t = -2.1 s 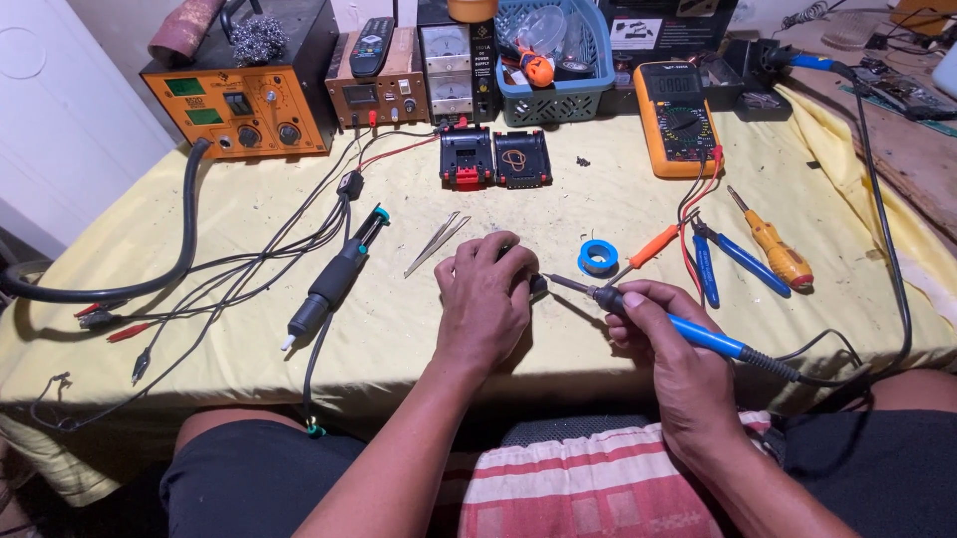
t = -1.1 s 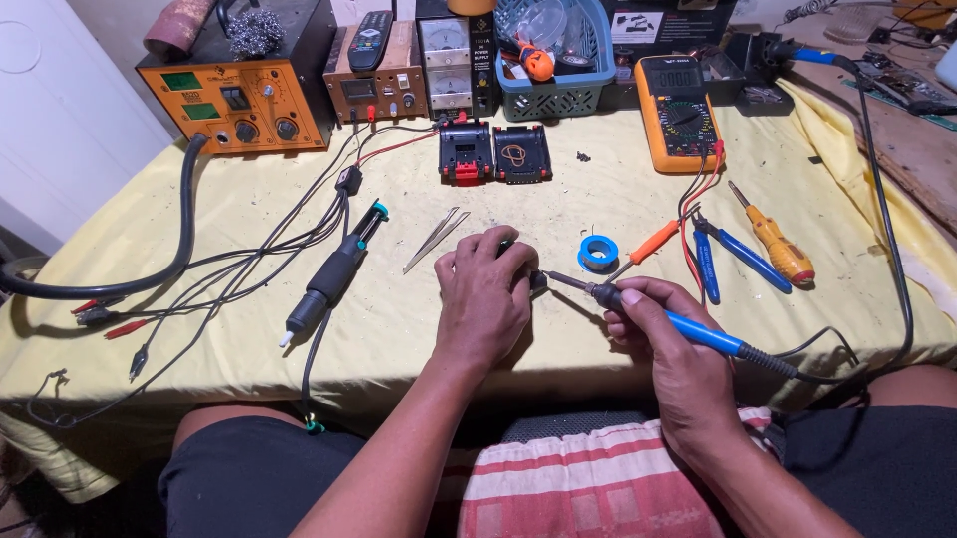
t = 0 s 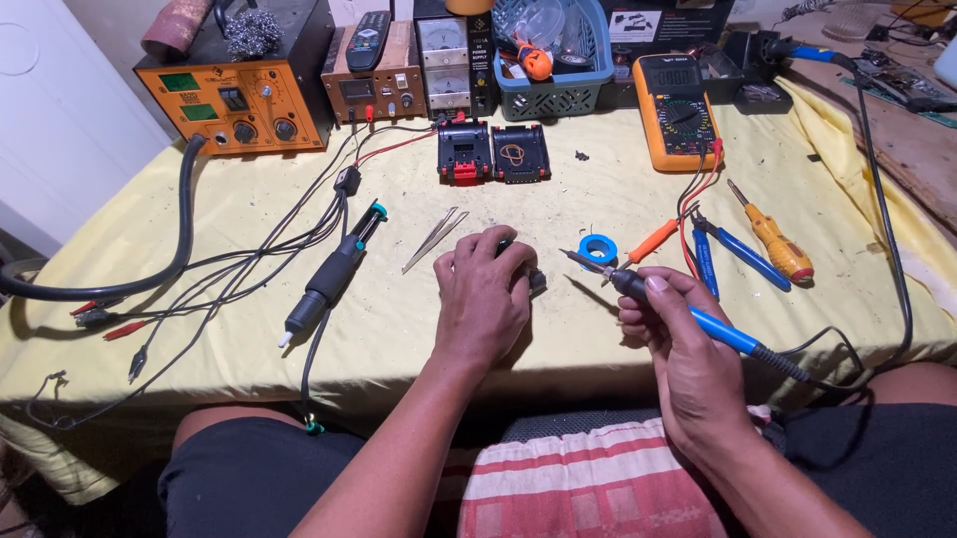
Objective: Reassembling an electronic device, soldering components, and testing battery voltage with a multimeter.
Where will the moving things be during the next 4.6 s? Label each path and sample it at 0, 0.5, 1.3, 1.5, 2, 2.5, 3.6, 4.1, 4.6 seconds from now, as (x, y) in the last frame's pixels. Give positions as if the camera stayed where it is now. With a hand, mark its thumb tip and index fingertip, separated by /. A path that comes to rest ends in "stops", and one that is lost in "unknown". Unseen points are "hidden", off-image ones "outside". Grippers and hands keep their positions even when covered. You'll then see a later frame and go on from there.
blue soldering iron: (691, 314) (692, 312) (691, 312) (691, 313) (689, 313) (710, 291) outside stops
green battery pack with circuit board: (529, 276) (529, 278) (530, 277) (527, 274) (521, 270) stops
left hand: (518, 276)/(533, 271) (518, 278)/(533, 272) (518, 275)/(533, 271) (517, 272)/(534, 255) (527, 267)/(524, 238) (538, 289)/(487, 228) (538, 296)/(480, 240) stops
right hand: (654, 281)/(642, 274) (659, 277)/(642, 269) (659, 277)/(642, 270) (659, 277)/(642, 270) (660, 276)/(641, 270) (677, 265)/(672, 253) outside/(882, 3) unknown

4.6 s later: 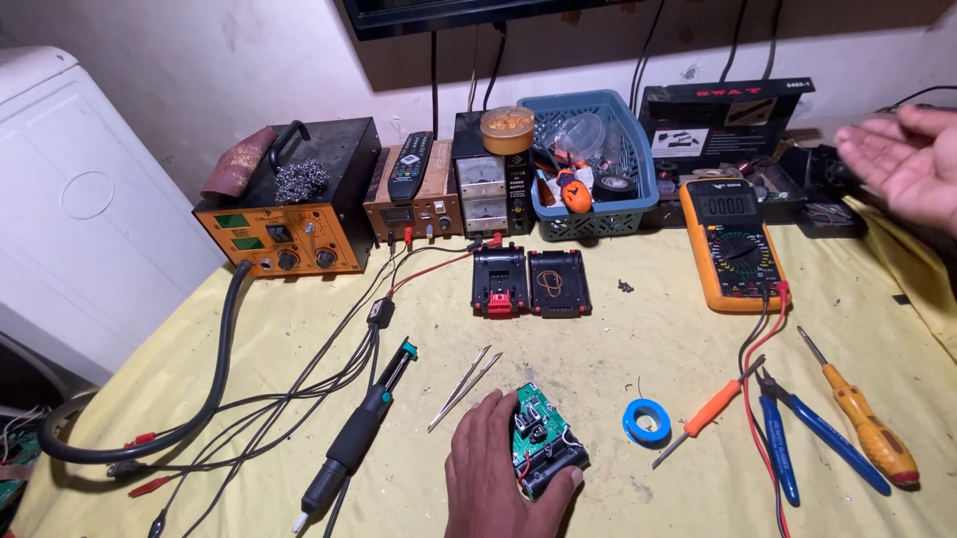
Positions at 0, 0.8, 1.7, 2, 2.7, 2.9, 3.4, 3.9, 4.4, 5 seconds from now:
green battery pack with circuit board: (544, 438) (539, 451) (536, 456) (534, 461) (533, 471) stops
left hand: (575, 471)/(512, 396) (569, 492)/(502, 382) (539, 507)/(496, 394) (492, 467)/(479, 396) (505, 473)/(492, 421) (512, 471)/(499, 418) (513, 473)/(496, 417) (516, 471)/(497, 415) (511, 468)/(498, 416) (503, 467)/(497, 416)

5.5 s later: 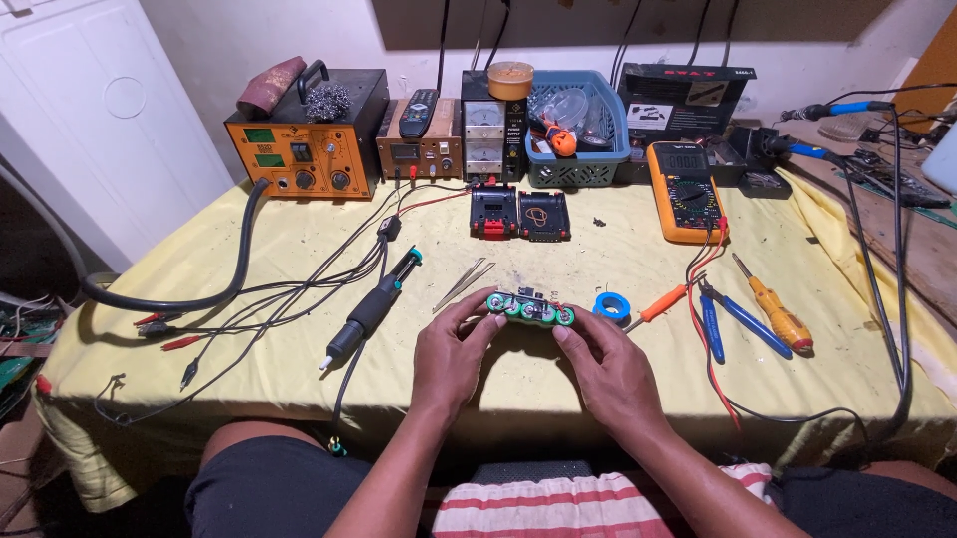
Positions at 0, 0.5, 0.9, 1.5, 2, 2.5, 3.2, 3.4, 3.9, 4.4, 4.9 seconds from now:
red multimeter probe with lead: hidden hidden hidden hidden hidden hidden hidden hidden (733, 413) (671, 403) (524, 328)
black multimeter probe with lead: hidden hidden hidden hidden hidden hidden hidden hidden (704, 424) (647, 456) (770, 392)
left hand: (499, 318)/(495, 286) (500, 317)/(494, 293) (507, 322)/(498, 294) (516, 319)/(488, 287) (507, 319)/(479, 283) (720, 366)/(712, 352) (758, 322)/(771, 336) (751, 333)/(728, 311) (756, 439)/(725, 397) (687, 422)/(697, 434) (526, 334)/(554, 317)
right hand: (560, 325)/(563, 304) (564, 317)/(560, 305) (563, 327)/(567, 306) (733, 411)/(761, 417) (731, 366)/(738, 379) (696, 271)/(678, 266) (682, 429)/(674, 420) (718, 398)/(692, 398) (803, 316)/(772, 323) (678, 405)/(638, 386) (778, 370)/(747, 377)

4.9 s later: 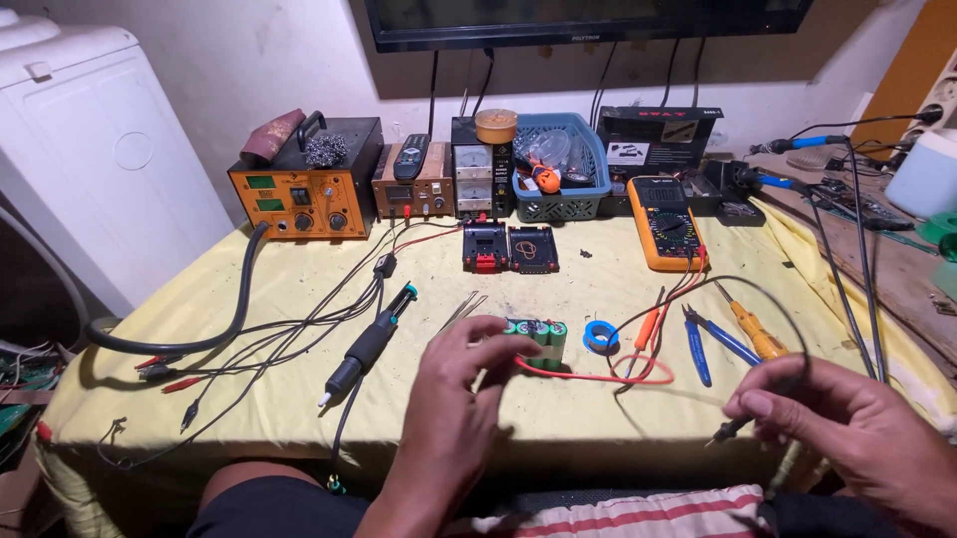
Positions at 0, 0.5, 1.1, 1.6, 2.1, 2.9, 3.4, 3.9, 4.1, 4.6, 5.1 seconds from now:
red multimeter probe with lead: (513, 360) (445, 317) (440, 311) (448, 307) (454, 303) (457, 302) (456, 301) (456, 302) (457, 302) (458, 298) (459, 295)
black multimeter probe with lead: (751, 414) (752, 319) (591, 279) (562, 295) stops
left hand: (515, 365)/(540, 348) (438, 318)/(450, 309) (449, 308)/(451, 304) (456, 307)/(460, 302) (462, 305)/(468, 298) (462, 303)/(468, 300) (461, 304)/(467, 303) (462, 304)/(468, 302) (463, 304)/(467, 301) (465, 301)/(469, 298) (468, 297)/(472, 294)
right hand: (756, 392)/(728, 400) (770, 309)/(740, 306) (566, 283)/(570, 274) (532, 305)/(537, 296) (523, 312)/(526, 303) stops

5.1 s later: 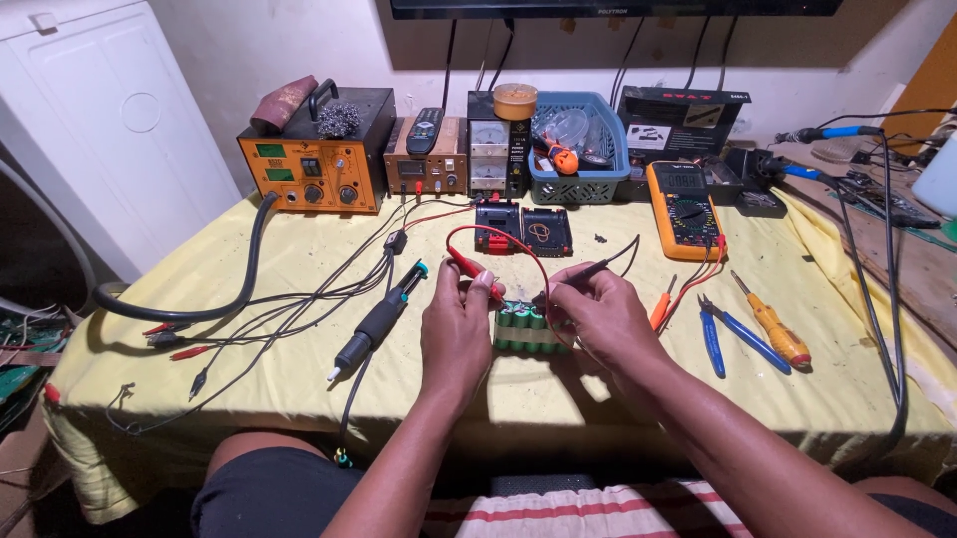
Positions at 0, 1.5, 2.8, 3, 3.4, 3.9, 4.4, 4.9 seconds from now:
right hand: (544, 294)/(543, 287) (545, 294)/(544, 286) (543, 290)/(546, 284) (542, 291)/(545, 284) (542, 292)/(545, 283) (546, 291)/(548, 283) (559, 288)/(561, 285) (561, 288)/(562, 285)

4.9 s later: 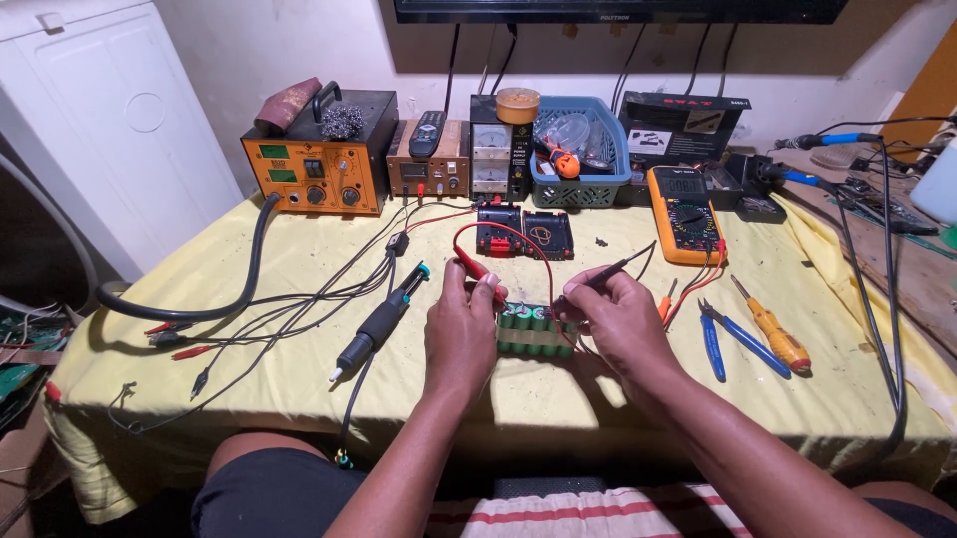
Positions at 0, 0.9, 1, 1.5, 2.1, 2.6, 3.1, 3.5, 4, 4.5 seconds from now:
black multimeter probe with lead: (594, 281) (594, 282) (594, 282) (593, 282) (620, 283) (610, 288) (611, 286) (611, 286) (616, 286) (632, 287)
right hand: (563, 290)/(565, 287) (563, 292)/(565, 289) (563, 293)/(565, 288) (563, 293)/(566, 288) (592, 288)/(592, 287) (581, 294)/(580, 291) (581, 293)/(579, 290) (577, 295)/(578, 291) (585, 291)/(583, 289) (602, 292)/(602, 289)

